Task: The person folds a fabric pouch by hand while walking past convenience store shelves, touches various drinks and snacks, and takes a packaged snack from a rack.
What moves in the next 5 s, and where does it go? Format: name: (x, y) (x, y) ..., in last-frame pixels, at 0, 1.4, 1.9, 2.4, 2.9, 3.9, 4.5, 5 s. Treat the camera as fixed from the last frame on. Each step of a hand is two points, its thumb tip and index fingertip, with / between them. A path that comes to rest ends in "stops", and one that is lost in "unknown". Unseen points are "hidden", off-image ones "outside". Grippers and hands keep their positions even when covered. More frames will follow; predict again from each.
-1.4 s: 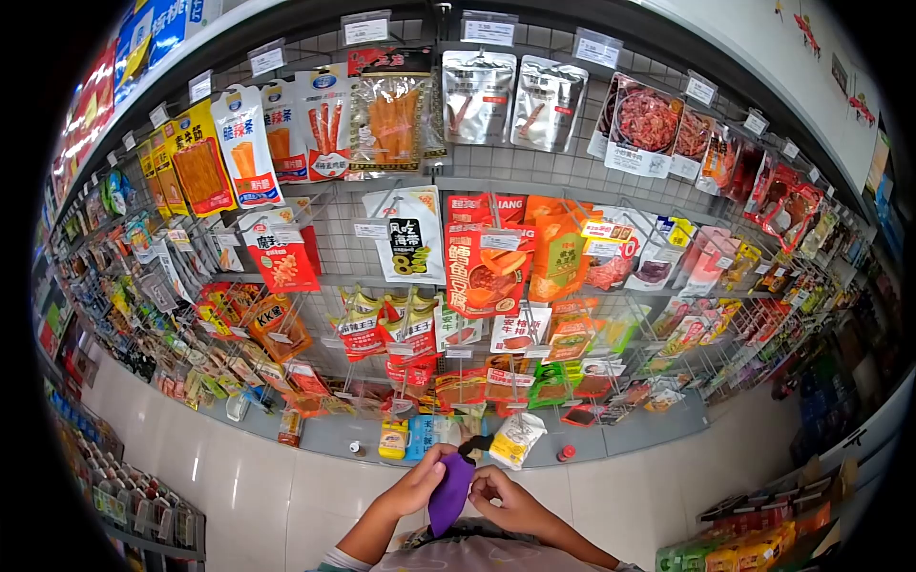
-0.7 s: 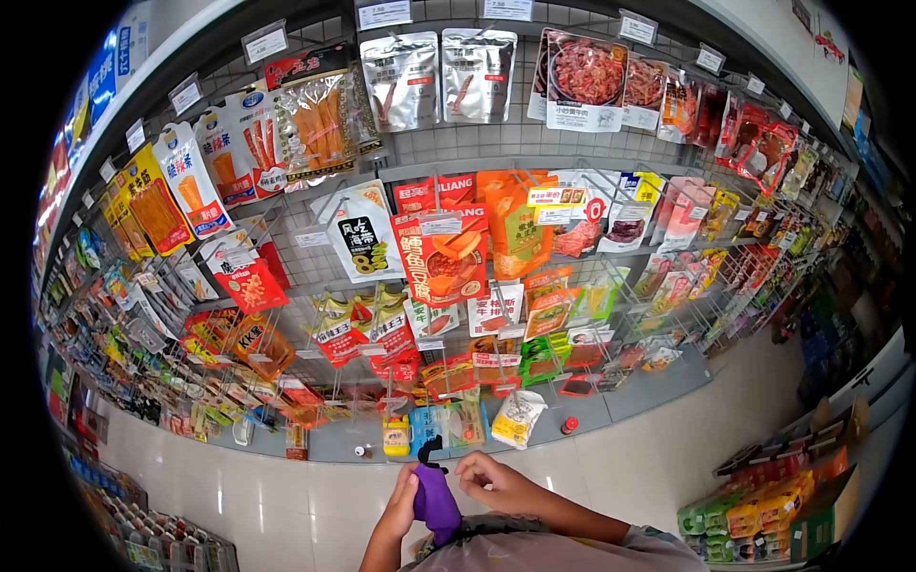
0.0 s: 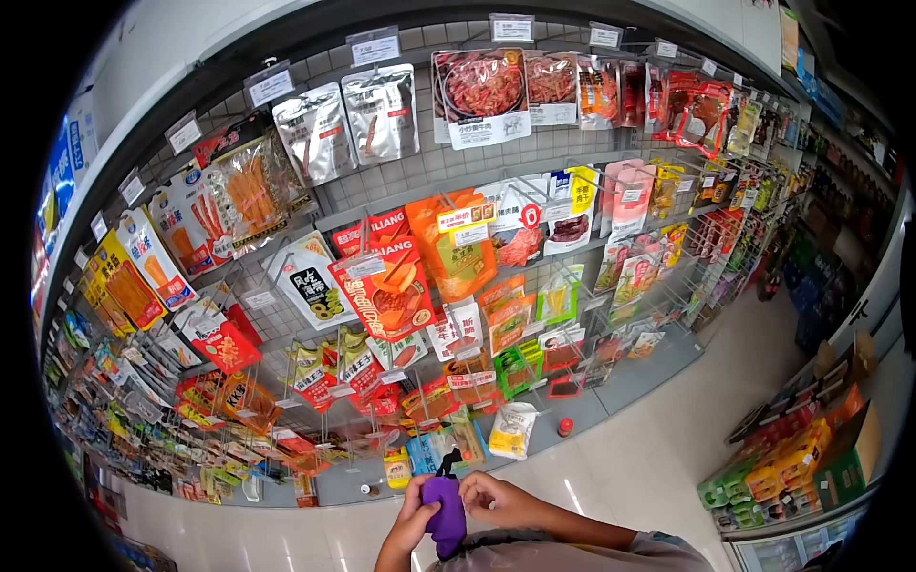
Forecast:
purple and gray fabric pouch: (445, 513) (581, 490) (687, 442) (721, 462) (698, 327) (614, 192) (582, 178) (592, 178)
left hand: (436, 504)/(431, 477) (591, 454)/(591, 437) (628, 360)/(626, 351) (630, 212)/(618, 191) (607, 166)/(612, 168) (608, 171)/(610, 174) stops
right hand: (466, 510)/(462, 497) (585, 526)/(567, 512) (690, 452)/(677, 445) (736, 451)/(726, 449) (706, 318)/(700, 313) (625, 174)/(604, 179) (582, 177)/(569, 186) (585, 178)/(578, 177)

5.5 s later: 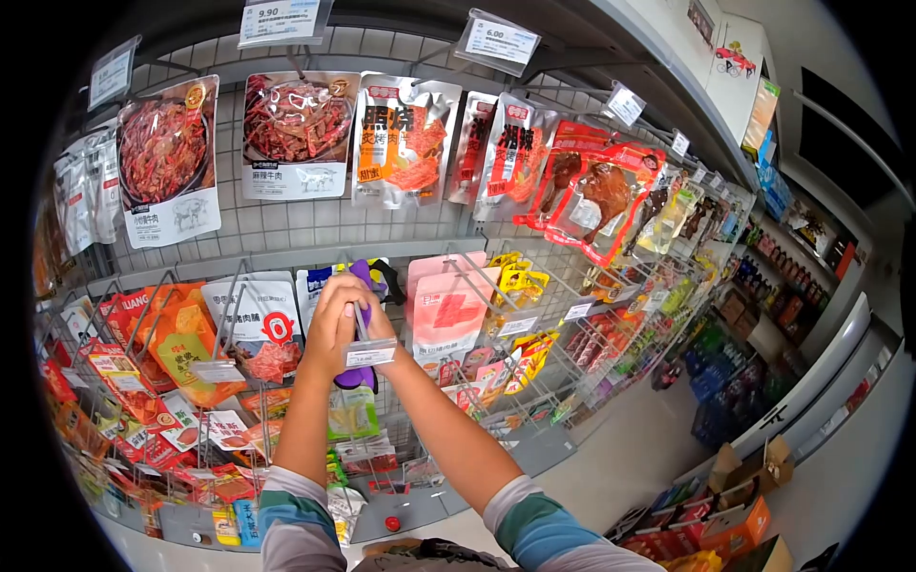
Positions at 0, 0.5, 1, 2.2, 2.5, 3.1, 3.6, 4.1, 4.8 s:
purple and gray fabric pouch: (362, 317) (363, 336) (358, 364) (364, 368) (363, 365) (364, 361) (364, 364) (357, 374) (398, 436)
left hand: (353, 304)/(361, 303) (355, 308)/(365, 303) (358, 301)/(360, 306) (363, 304)/(357, 311) (364, 303)/(356, 310) (364, 302)/(355, 308) (367, 306)/(357, 307) (367, 305)/(365, 308) (399, 457)/(369, 422)
right hand: (343, 312)/(344, 281) (354, 322)/(347, 300) (364, 314)/(343, 306) (371, 316)/(347, 314) (363, 333)/(352, 309) (364, 329)/(351, 310) (362, 337)/(353, 311) (358, 329)/(341, 323) (409, 423)/(372, 428)

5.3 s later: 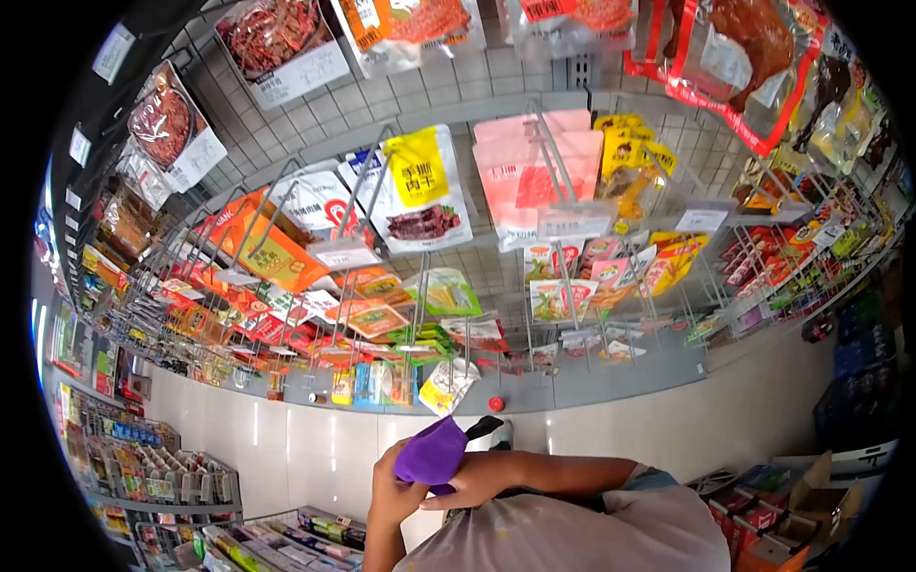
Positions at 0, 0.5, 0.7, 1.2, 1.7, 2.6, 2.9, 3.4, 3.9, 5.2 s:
purple and gray fabric pouch: (432, 453) (484, 495) (541, 519) (581, 567) (524, 492) (512, 506) (520, 513) (510, 546) outside outside
left hand: (431, 473)/(423, 446) (468, 498)/(475, 483) (536, 524)/(542, 505) (579, 560)/(574, 553) (518, 508)/(510, 492) (509, 536)/(504, 518) (506, 538)/(509, 517) (483, 543)/(496, 523) outside/(388, 557) outside
right hand: (427, 507)/(415, 487) (480, 527)/(463, 521) (527, 534)/(506, 535) (555, 483)/(528, 492) (539, 503)/(515, 493) (530, 528)/(525, 518) (535, 539)/(530, 522) (538, 569)/(530, 548) outside outside

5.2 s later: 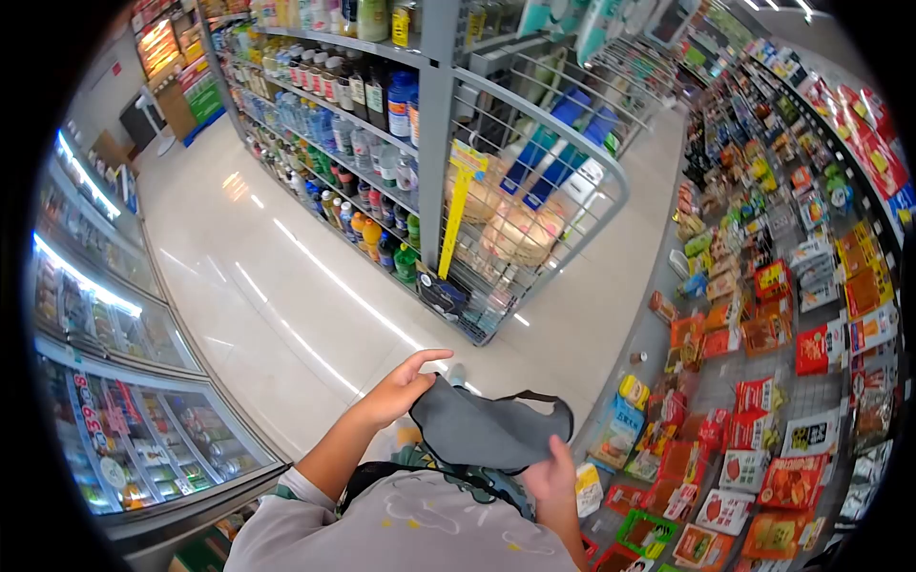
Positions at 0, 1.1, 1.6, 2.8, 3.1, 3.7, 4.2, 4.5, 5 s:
purple and gray fabric pouch: (487, 429) (397, 307) (339, 242) (306, 179) (283, 188) (289, 183) (302, 187) (303, 200) (347, 200)
left hand: (434, 381)/(452, 354) (312, 277)/(328, 247) (295, 238)/(301, 232) (306, 183)/(317, 157) (275, 201)/(279, 196) (277, 192)/(285, 200) (288, 206)/(299, 198) (288, 206)/(296, 192) (297, 245)/(311, 249)
right hand: (558, 435)/(541, 415) (511, 299)/(471, 288) (389, 248)/(387, 257) (320, 167)/(328, 157) (290, 172)/(298, 150) (288, 175)/(300, 174) (298, 196)/(308, 167) (294, 218)/(303, 208) (338, 201)/(349, 197)

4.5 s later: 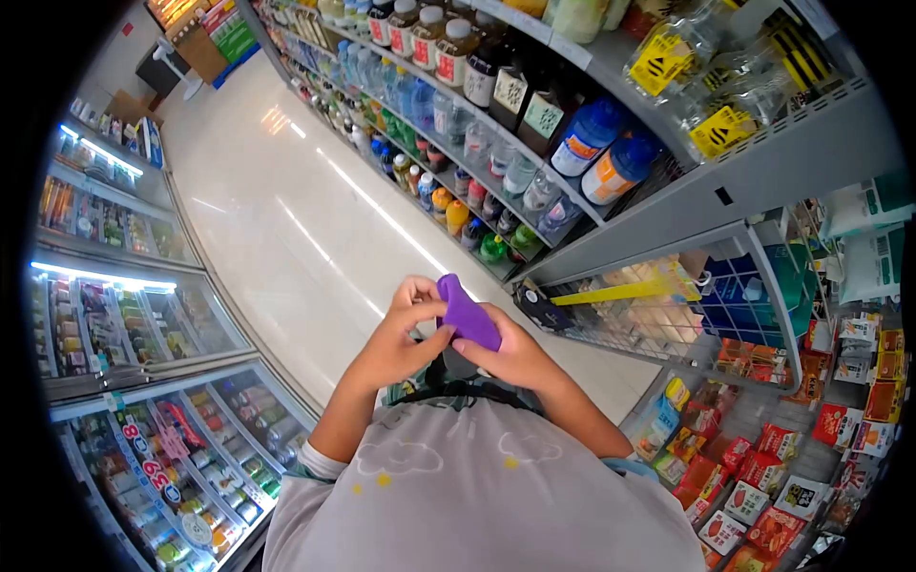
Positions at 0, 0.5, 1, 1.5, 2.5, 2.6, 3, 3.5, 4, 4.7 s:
purple and gray fabric pouch: (467, 317) (516, 298) (471, 307) (372, 310) (303, 225) (298, 226) (286, 215) (241, 227) (216, 245) (237, 245)
left hand: (446, 331)/(460, 314) (459, 375)/(468, 362) (442, 394)/(448, 381) (374, 375)/(384, 373) (311, 245)/(301, 238) (305, 246)/(292, 241) (267, 219)/(276, 216) (232, 214)/(241, 215) (208, 275)/(226, 261) (226, 250)/(245, 243)
right hand: (459, 349)/(458, 316) (508, 304)/(513, 284) (465, 311)/(472, 296) (364, 321)/(377, 306) (297, 237)/(305, 213) (295, 225)/(300, 217) (288, 194)/(288, 205) (248, 221)/(256, 210) (218, 238)/(220, 223) (217, 250)/(248, 235)

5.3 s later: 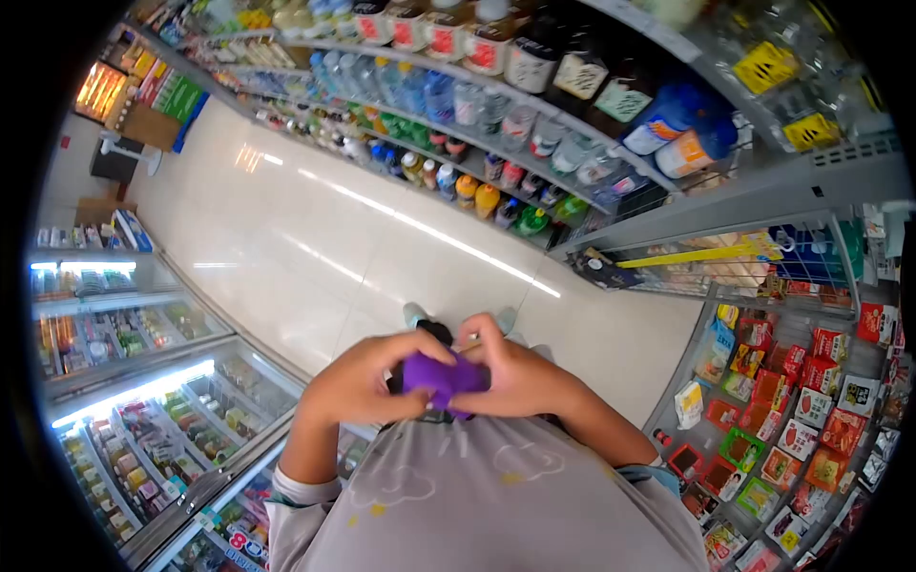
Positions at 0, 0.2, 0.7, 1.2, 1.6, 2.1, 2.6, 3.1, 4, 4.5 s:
purple and gray fabric pouch: (442, 378) (571, 348) (623, 370) (593, 184) (611, 145) (579, 167) (575, 186) (569, 199) (592, 185) (643, 215)
left hand: (431, 394)/(444, 366) (563, 384)/(596, 357) (624, 200)/(659, 204) (545, 68)/(576, 66) (590, 52)/(633, 35) (619, 63)/(656, 42) (673, 84)/(673, 59) (665, 67)/(664, 48) (665, 67)/(663, 47) (667, 83)/(686, 54)
right hand: (452, 403)/(463, 344) (530, 380)/(533, 305) (608, 355)/(611, 368) (563, 165)/(576, 179) (581, 117)/(593, 136) (583, 152)/(566, 158) (607, 165)/(565, 172) (595, 177)/(561, 189) (613, 170)/(591, 169) (668, 191)/(643, 190)

